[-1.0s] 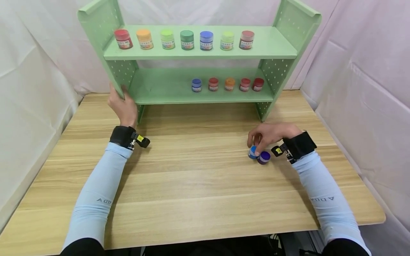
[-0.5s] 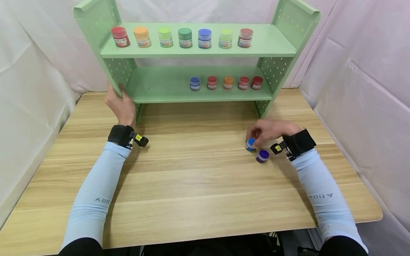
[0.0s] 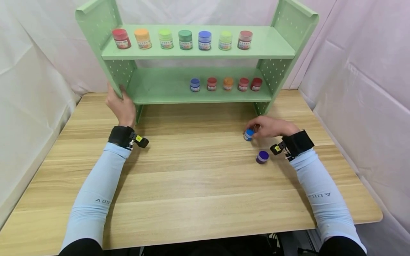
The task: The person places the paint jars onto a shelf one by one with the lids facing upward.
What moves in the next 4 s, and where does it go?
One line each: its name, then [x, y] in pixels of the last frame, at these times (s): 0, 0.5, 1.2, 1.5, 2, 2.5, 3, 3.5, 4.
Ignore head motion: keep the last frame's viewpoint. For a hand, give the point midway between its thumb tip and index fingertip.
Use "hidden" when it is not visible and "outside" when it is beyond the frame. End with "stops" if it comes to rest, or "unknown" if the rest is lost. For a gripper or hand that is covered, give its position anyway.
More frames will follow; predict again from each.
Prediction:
small paint jar with bright blue lid: [249, 134] [249, 131] [249, 131] [249, 130] [243, 119] [201, 98] [179, 93] [179, 86] [179, 86]
right hand: [249, 135] [249, 129] [248, 132] [248, 131] [241, 118] [199, 97] [176, 92] [175, 83] [174, 81]

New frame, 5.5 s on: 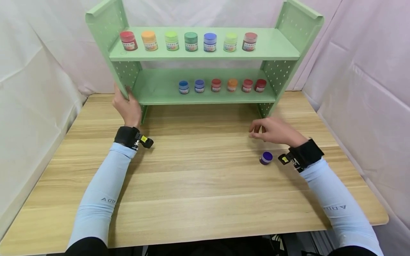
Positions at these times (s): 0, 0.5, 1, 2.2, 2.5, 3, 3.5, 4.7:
small paint jar with dark purple lid: [266, 158] [266, 158] [264, 156] [231, 132] [231, 133] [231, 133] [218, 122] [166, 91]
right hand: [251, 136] [261, 152] [263, 158] [231, 133] [231, 134] [231, 134] [218, 122] [166, 89]

